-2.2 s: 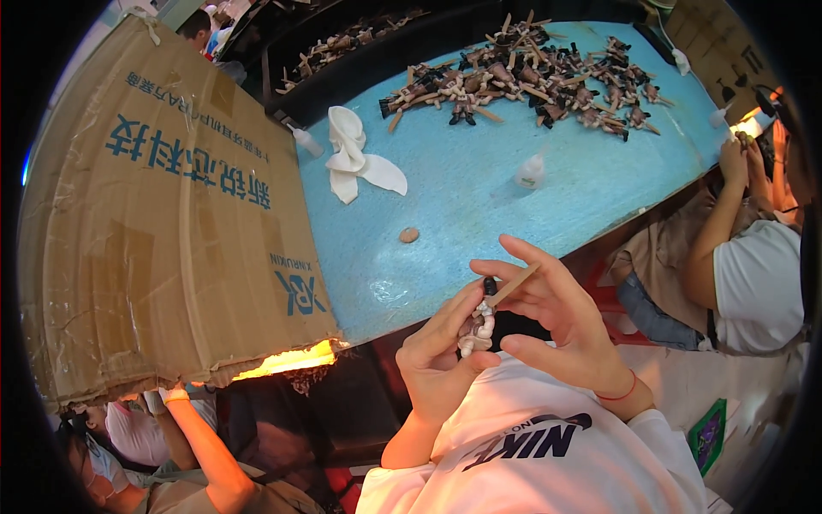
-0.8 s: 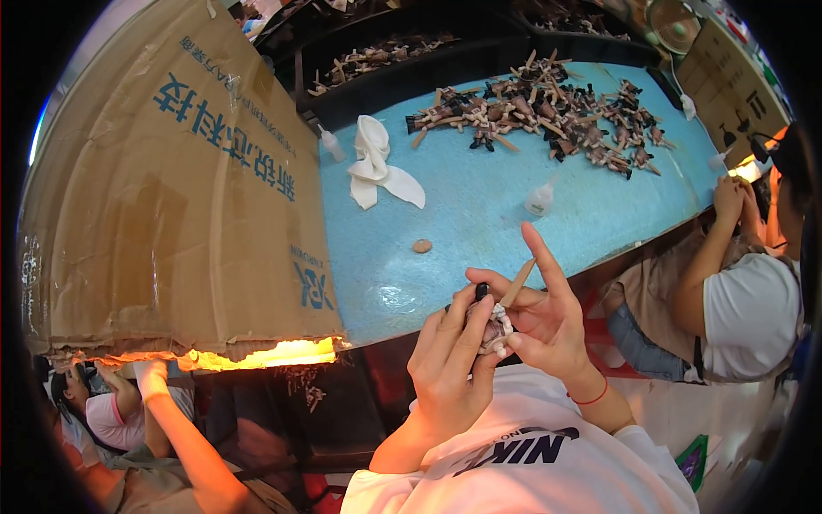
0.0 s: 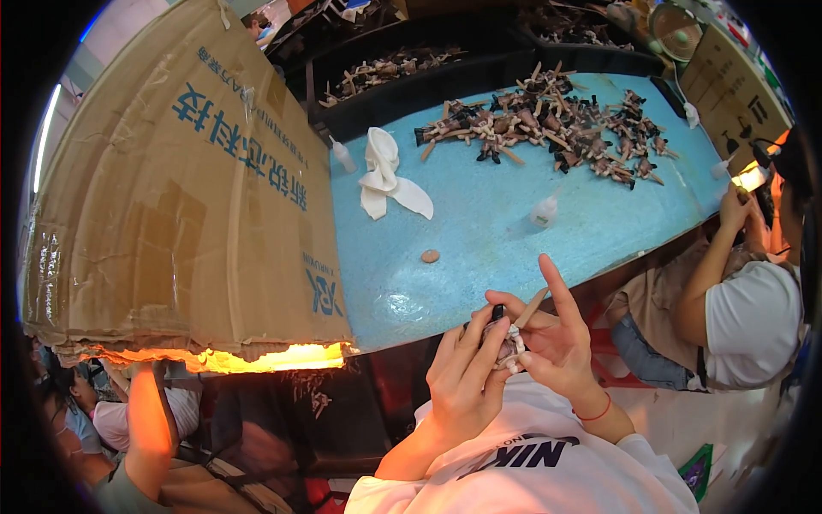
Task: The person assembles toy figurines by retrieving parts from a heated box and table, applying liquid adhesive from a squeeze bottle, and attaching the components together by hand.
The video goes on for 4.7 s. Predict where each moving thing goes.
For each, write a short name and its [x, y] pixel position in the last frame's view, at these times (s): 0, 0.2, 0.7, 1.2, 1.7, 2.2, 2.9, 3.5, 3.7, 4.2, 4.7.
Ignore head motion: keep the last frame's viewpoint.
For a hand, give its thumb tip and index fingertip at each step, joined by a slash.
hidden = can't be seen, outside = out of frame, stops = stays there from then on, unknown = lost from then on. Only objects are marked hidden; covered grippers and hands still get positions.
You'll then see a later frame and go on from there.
toy figurine with sword: [509, 344] [507, 340] [489, 338] [479, 345] [482, 348] [504, 359] [493, 345] [506, 339] [504, 346] [503, 353] [498, 355]
left hand: [504, 360]/[499, 321] [506, 357]/[500, 316] [458, 349]/[497, 317] [414, 347]/[484, 320] [432, 362]/[476, 317] [483, 384]/[512, 331] [434, 332]/[511, 329] [471, 350]/[515, 326] [483, 364]/[517, 322] [488, 374]/[520, 331] [484, 373]/[514, 335]
right hand: [519, 356]/[545, 257] [516, 355]/[542, 254] [581, 320]/[573, 281] [607, 341]/[534, 292] [602, 357]/[526, 298] [580, 347]/[537, 297] [573, 367]/[536, 313] [539, 362]/[531, 307] [532, 362]/[530, 309] [519, 363]/[524, 322] [513, 366]/[522, 327]

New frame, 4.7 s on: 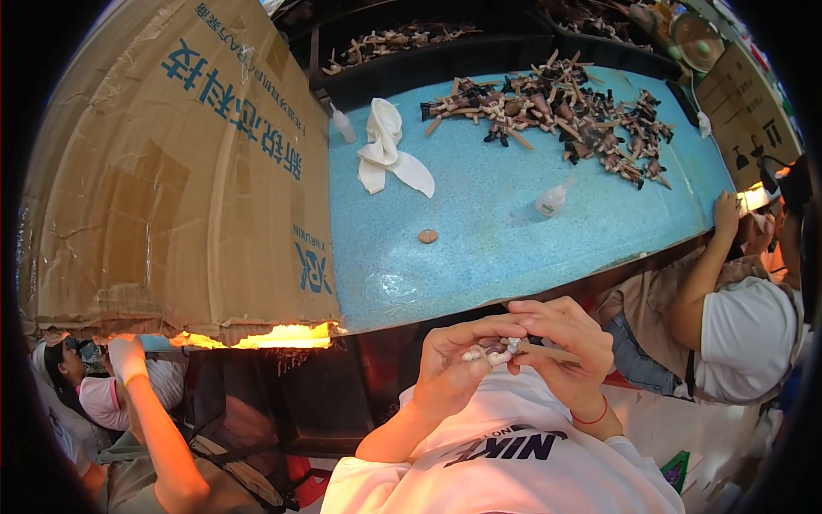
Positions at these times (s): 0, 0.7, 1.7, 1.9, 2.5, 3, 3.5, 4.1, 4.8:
toy figurine with sword: [496, 350] [497, 348] [497, 355] [500, 350] [488, 321] [495, 293] hidden hidden hidden
left hand: [480, 368]/[513, 330] [477, 365]/[514, 331] [498, 380]/[515, 334] [499, 371]/[511, 325] [487, 339]/[501, 302] [454, 280]/[513, 272] [460, 56]/[474, 64] [444, 332]/[445, 323] [378, 357]/[374, 352]
right hand: [510, 362]/[523, 323] [510, 365]/[525, 324] [506, 354]/[509, 336] [505, 347]/[507, 317] [520, 329]/[519, 279] [532, 328]/[523, 293] [544, 331]/[536, 302] [545, 303]/[535, 297] [487, 304]/[480, 297]

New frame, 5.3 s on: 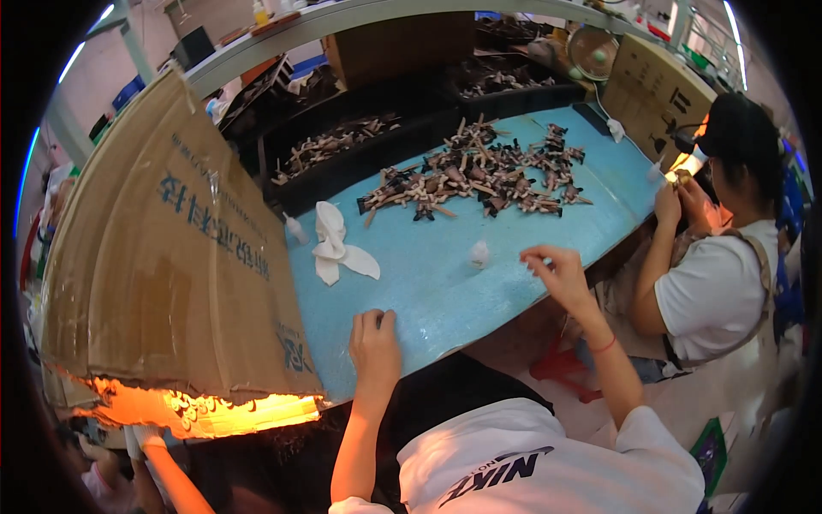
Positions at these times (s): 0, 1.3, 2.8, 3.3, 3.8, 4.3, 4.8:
toy figurine with sword: hidden [479, 331] [419, 351] [421, 366] stops
glue squeeze bottle: [479, 254] [479, 254] [522, 329] [522, 383] [515, 387] [512, 391] [520, 388]
left hand: [387, 328]/[388, 319] [473, 337]/[470, 317] [428, 354]/[405, 347] [430, 367]/[410, 363] stops
right hand: [526, 265]/[520, 259] [504, 341]/[502, 328] [518, 342]/[522, 315] [509, 398]/[520, 365] [501, 402]/[510, 370] stops

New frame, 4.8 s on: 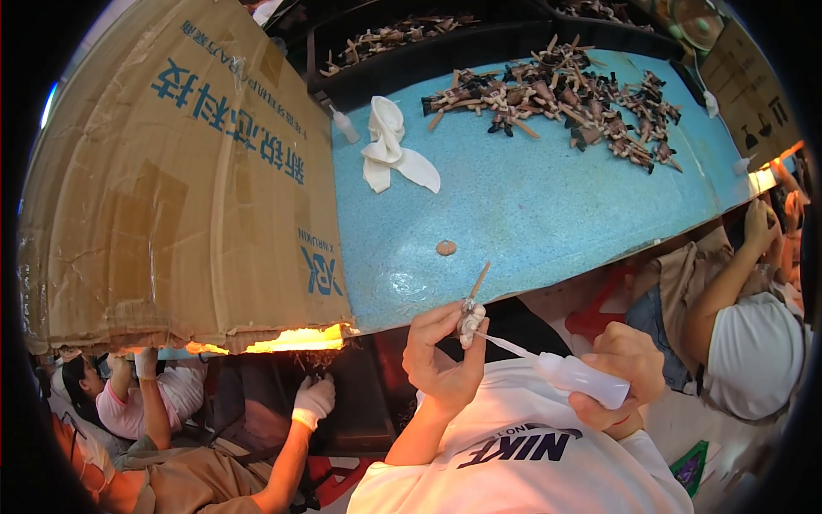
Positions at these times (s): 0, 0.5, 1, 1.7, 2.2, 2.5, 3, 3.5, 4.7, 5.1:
toy figurine with sword: [470, 320] [460, 329] [462, 331] [466, 329] [466, 331] [466, 330] [463, 332] [437, 319] [396, 311] [423, 317]
glue squeeze bottle: [583, 379] [576, 383] [589, 386] [589, 394] [574, 396] [579, 390] [575, 389] [622, 282] [484, 192] [484, 192]
small tan oval toy part: [446, 248] [446, 248] [446, 248] [446, 248] [446, 248] [446, 248] [446, 248] [446, 248] hidden [488, 291]
left hand: [479, 322]/[455, 315] [479, 330]/[451, 323] [474, 331]/[449, 329] [480, 331]/[453, 324] [483, 334]/[453, 324] [483, 334]/[454, 327] [475, 337]/[451, 333] [450, 324]/[426, 320] [405, 314]/[384, 313] [431, 314]/[407, 313]
right hand: [554, 393]/[582, 363] [553, 403]/[581, 370] [559, 409]/[586, 371] [560, 417]/[586, 376] [548, 414]/[574, 377] [556, 415]/[579, 373] [548, 407]/[575, 374] [611, 303]/[604, 278] [455, 254]/[454, 247] [500, 294]/[488, 281]

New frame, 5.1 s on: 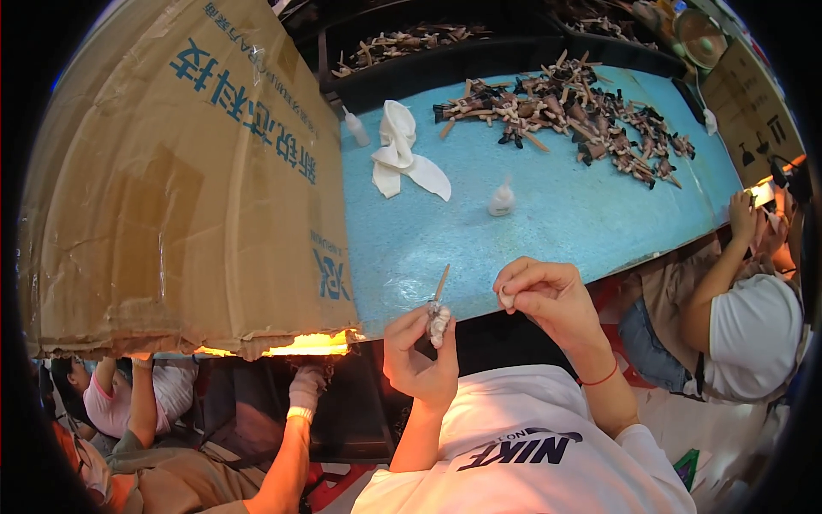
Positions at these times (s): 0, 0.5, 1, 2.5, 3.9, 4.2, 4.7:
toy figurine with sword: [438, 323] [454, 331] [461, 331] [494, 335] [497, 317] [503, 324] [507, 328]
small tan oval toy part: [506, 298] [498, 343] [480, 341] hidden hidden hidden hidden
left hand: [445, 320]/[423, 319] [455, 333]/[439, 328] [458, 335]/[447, 331] [490, 363]/[485, 329] [457, 322]/[497, 299] [460, 320]/[497, 305] [458, 322]/[502, 309]
right hand: [515, 302]/[505, 289] [508, 338]/[491, 322] [491, 339]/[486, 325] [516, 353]/[508, 321] [513, 339]/[520, 302] [519, 344]/[523, 309] [523, 349]/[526, 314]

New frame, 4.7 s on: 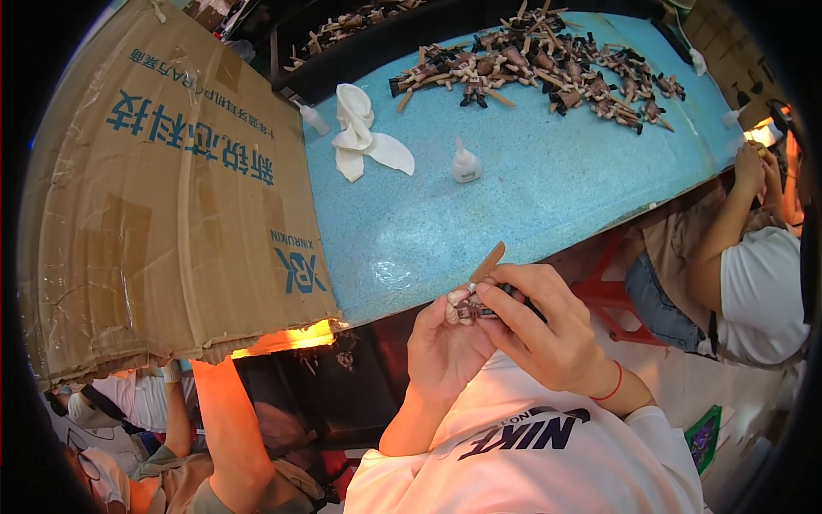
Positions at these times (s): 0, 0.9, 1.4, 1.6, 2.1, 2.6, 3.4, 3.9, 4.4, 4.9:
toy figurine with sword: [475, 305] [490, 317] [495, 324] [495, 324] [495, 327] [494, 313] [516, 289] [517, 292] [513, 305] [504, 330]
left hand: [422, 302]/[466, 284] [504, 348]/[488, 284] [516, 341]/[491, 288] [509, 337]/[487, 289] [496, 341]/[489, 294] [486, 332]/[480, 285] [526, 319]/[498, 272] [529, 323]/[501, 275] [513, 331]/[495, 286] [513, 347]/[502, 296]
right hand: [498, 325]/[492, 288] [514, 336]/[528, 264] [508, 345]/[498, 267] [505, 348]/[492, 268] [505, 349]/[495, 276] [502, 332]/[493, 265] [519, 304]/[516, 237] [524, 308]/[518, 241] [517, 326]/[516, 257] [513, 354]/[515, 277]

